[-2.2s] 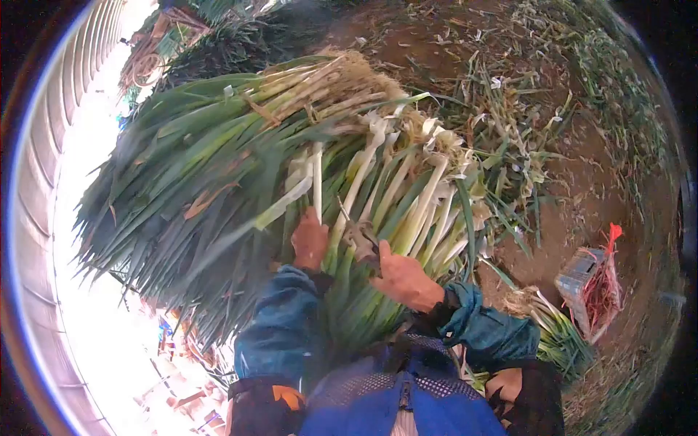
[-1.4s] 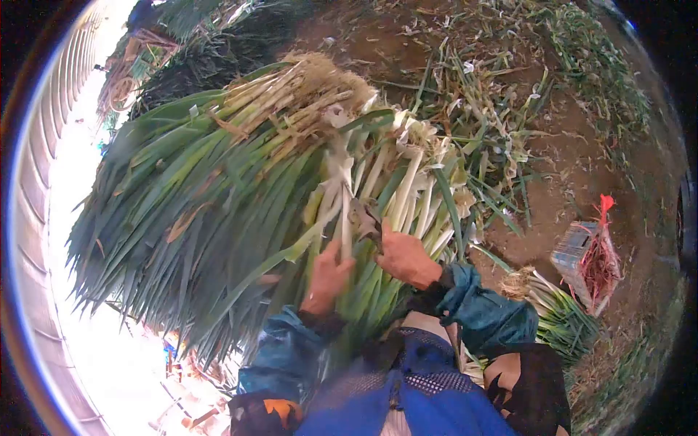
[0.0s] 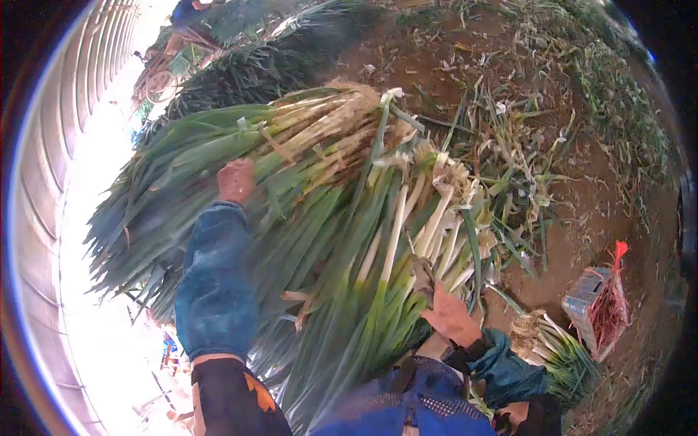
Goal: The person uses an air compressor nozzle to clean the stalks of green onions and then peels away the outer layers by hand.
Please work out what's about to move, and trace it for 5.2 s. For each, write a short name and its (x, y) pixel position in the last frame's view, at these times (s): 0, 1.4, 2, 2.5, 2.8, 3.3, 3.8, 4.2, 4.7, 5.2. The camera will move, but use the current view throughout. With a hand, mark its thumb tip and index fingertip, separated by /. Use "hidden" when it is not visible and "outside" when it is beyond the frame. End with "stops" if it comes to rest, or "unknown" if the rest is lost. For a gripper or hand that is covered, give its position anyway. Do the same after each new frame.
air compressor nozzle gun: (424, 277) (385, 279) (376, 261) (403, 266) (396, 271) (373, 281) (379, 254) (379, 230) (389, 290) (373, 319)
green onion: (249, 163) (365, 292) (372, 293) (391, 278) stops
green onion: hidden (291, 215) (291, 215) (291, 215) (300, 221) (334, 245) (329, 263) (333, 276) (337, 261) (335, 261)
left hand: (248, 175)/(247, 169) (346, 310)/(343, 300) (349, 328)/(349, 316) (321, 278)/(325, 268) (295, 227)/(292, 224) (339, 256)/(327, 244) (333, 274)/(322, 265) (336, 287)/(325, 277) (333, 275)/(333, 253) (329, 279)/(319, 249)
right hand: (421, 311)/(438, 285) (399, 313)/(408, 289) (392, 291)/(399, 272) (410, 300)/(421, 280) (401, 306)/(414, 277) (384, 320)/(397, 288) (388, 291)/(402, 262) (386, 259)/(399, 240) (398, 329)/(411, 295) (389, 353)/(400, 318)

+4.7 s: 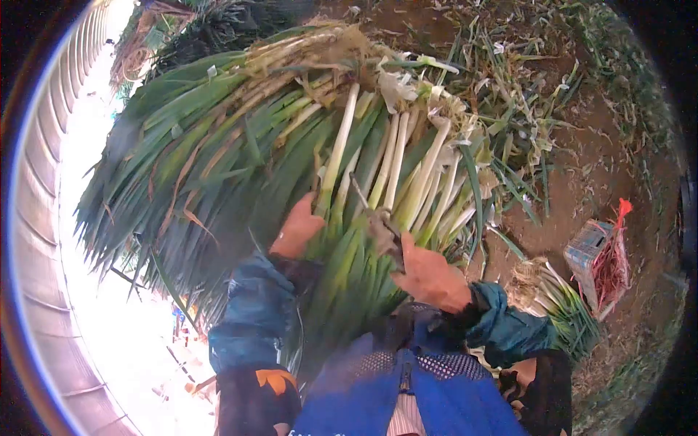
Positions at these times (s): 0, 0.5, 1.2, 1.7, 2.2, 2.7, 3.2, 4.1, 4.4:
air compressor nozzle gun: (382, 231) (365, 264) (375, 173) (378, 182) (400, 193) (398, 211) (378, 224) (398, 203) (381, 216)
green onion: (323, 202) (320, 202) (337, 219) (354, 236) (350, 229) stops
green onion: hidden hidden hidden hidden (223, 139) (228, 143) (310, 196) (341, 171) (340, 175)
left hand: (321, 218)/(320, 194) (316, 223)/(304, 191) (331, 250)/(331, 230) (343, 283)/(336, 258) (258, 131)/(250, 122) (231, 147)/(228, 141) (318, 230)/(317, 228) (337, 175)/(326, 169) (344, 181)/(334, 165)
right hand: (395, 275)/(408, 236) (386, 303)/(396, 262) (394, 208)/(403, 184) (396, 216)/(406, 192) (408, 233)/(421, 205) (406, 252)/(419, 221) (387, 272)/(400, 232) (403, 246)/(418, 218) (392, 261)/(408, 228)

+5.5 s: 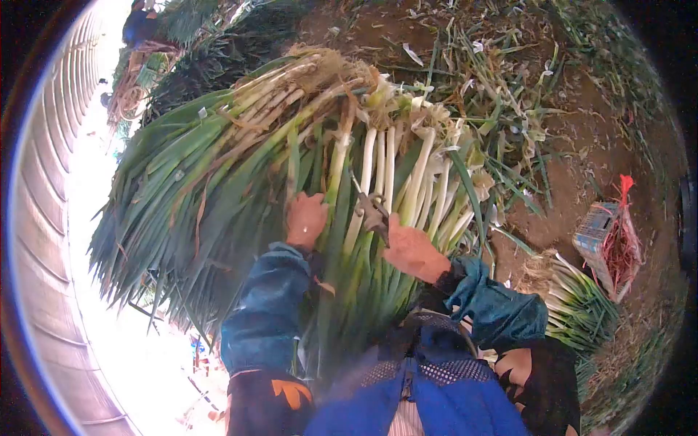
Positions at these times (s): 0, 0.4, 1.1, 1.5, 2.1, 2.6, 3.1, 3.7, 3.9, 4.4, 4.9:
air compressor nozzle gun: (373, 214) (368, 212) (356, 205) (357, 193) (358, 259) (355, 231) (361, 215) (374, 188) (378, 229) (398, 224) (371, 253)
green onion: (330, 198) (325, 186) (301, 232) (307, 234) (304, 240) (283, 216) (312, 246) (337, 260) (359, 289) (349, 257) (349, 257)
green onion: hidden hidden hidden (313, 200) (313, 200) (313, 200) (313, 200) (313, 200) (313, 200) (313, 200) (313, 231)
left hand: (326, 207)/(318, 197) (331, 194)/(318, 188) (308, 251)/(298, 244) (305, 251)/(308, 252) (301, 251)/(297, 246) (297, 222)/(286, 217) (324, 257)/(313, 250) (347, 274)/(337, 262) (363, 307)/(350, 295) (342, 209)/(344, 202) (330, 245)/(316, 238)
right hand: (385, 252)/(396, 227) (382, 255)/(394, 228) (376, 240)/(381, 211) (373, 227)/(384, 206) (382, 299)/(387, 258) (372, 273)/(382, 232) (378, 257)/(390, 219) (388, 228)/(398, 202) (401, 262)/(405, 233) (408, 263)/(421, 235) (389, 295)/(399, 257)

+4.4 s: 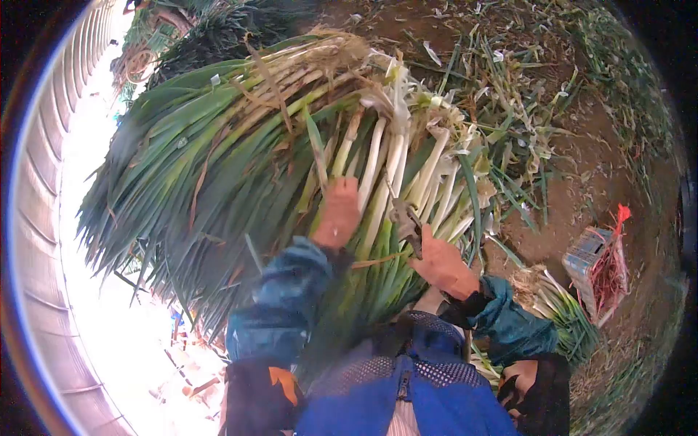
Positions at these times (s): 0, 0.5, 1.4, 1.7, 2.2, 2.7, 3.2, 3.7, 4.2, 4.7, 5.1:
air compressor nozzle gun: (405, 220) (376, 246) (373, 221) (365, 260) (375, 204) (370, 207) (364, 223) (381, 209) (403, 176) (420, 205) (388, 222)
green onion: (335, 178) (328, 217) (323, 230) (320, 247) (320, 215) (330, 208) (328, 270) (340, 237) (364, 257) (352, 240) (352, 240)
left hand: (349, 197)/(352, 190) (331, 232)/(317, 223) (325, 234)/(321, 224) (319, 232)/(325, 231) (331, 215)/(316, 194) (332, 205)/(323, 196) (329, 268)/(328, 260) (340, 234)/(344, 209) (360, 263)/(360, 236) (284, 162)/(281, 149) (243, 165)/(238, 155)
right hand: (410, 261)/(425, 234) (389, 291)/(402, 254) (387, 265)/(398, 233) (389, 296)/(395, 267) (389, 242)/(400, 220) (383, 246)/(393, 215) (385, 257)/(390, 229) (389, 257)/(404, 229) (409, 215)/(423, 193) (426, 245)/(439, 218) (396, 264)/(411, 233)

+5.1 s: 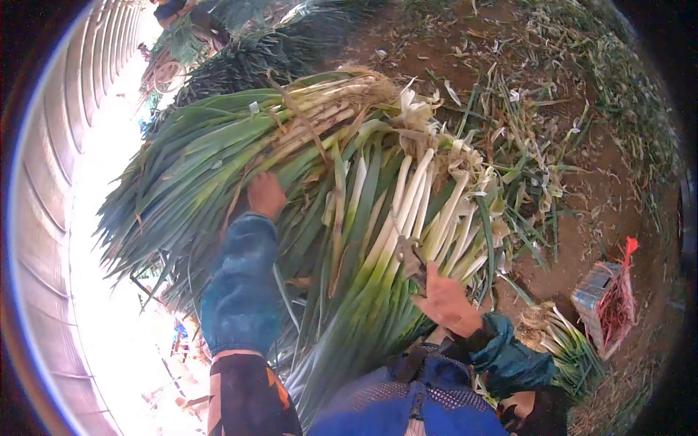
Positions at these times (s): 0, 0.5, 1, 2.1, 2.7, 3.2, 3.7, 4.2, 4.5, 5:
air compressor nozzle gun: (411, 259) (372, 270) (395, 262) (370, 231) (375, 238) (415, 285) (412, 241) (426, 223) (411, 253) (388, 263)
green onion: (278, 180) (337, 237) (347, 215) (334, 291) (336, 295) (379, 246) (365, 289) (380, 285) (395, 261) (395, 261)
green onion: hidden hidden hidden hidden hidden hidden hidden hidden (251, 173) (264, 181)
left hand: (274, 193)/(269, 183) (343, 270)/(328, 255) (357, 228)/(339, 211) (335, 329)/(328, 306) (337, 326)/(331, 302) (369, 274)/(359, 241) (357, 327)/(346, 294) (373, 317)/(365, 284) (261, 166)/(240, 131) (233, 220)/(230, 211)
right hand: (416, 298)/(431, 270) (386, 313)/(398, 276) (401, 306)/(417, 275) (379, 266)/(389, 245) (387, 276)/(400, 250) (421, 326)/(436, 295) (421, 277)/(433, 259) (427, 263)/(442, 241) (414, 291)/(431, 262) (395, 305)/(411, 274)

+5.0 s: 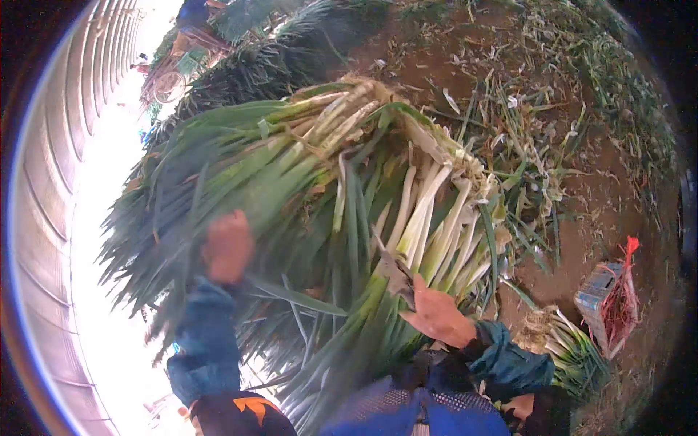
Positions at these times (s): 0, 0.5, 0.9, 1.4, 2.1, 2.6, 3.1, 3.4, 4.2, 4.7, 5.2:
air compressor nozzle gun: (395, 272) (381, 275) (393, 271) (384, 286) (409, 254) (372, 283) (374, 278) (375, 278) (388, 266) (382, 259) (389, 232)
green onion: (270, 193) (342, 232) (351, 220) (349, 229) (350, 221) (345, 239) (344, 240) (345, 238) (346, 266) (349, 305) (348, 303)
green onion: (262, 182) (335, 223) (347, 220) stops
left hand: (241, 231)/(237, 223) (338, 302)/(319, 275) (347, 233)/(343, 225) (330, 251)/(334, 246) (349, 232)/(350, 229) (344, 275)/(347, 262) (336, 252)/(339, 245) (339, 246)/(340, 238) (346, 279)/(348, 270) (349, 315)/(356, 308) (349, 321)/(354, 321)
right hand: (403, 313)/(418, 282) (395, 315)/(406, 277) (400, 310)/(415, 279) (397, 326)/(407, 292) (414, 295)/(429, 271) (395, 318)/(402, 295) (390, 315)/(400, 295) (392, 310)/(401, 294) (402, 309)/(413, 281) (399, 294)/(407, 272) (402, 270)/(413, 249)

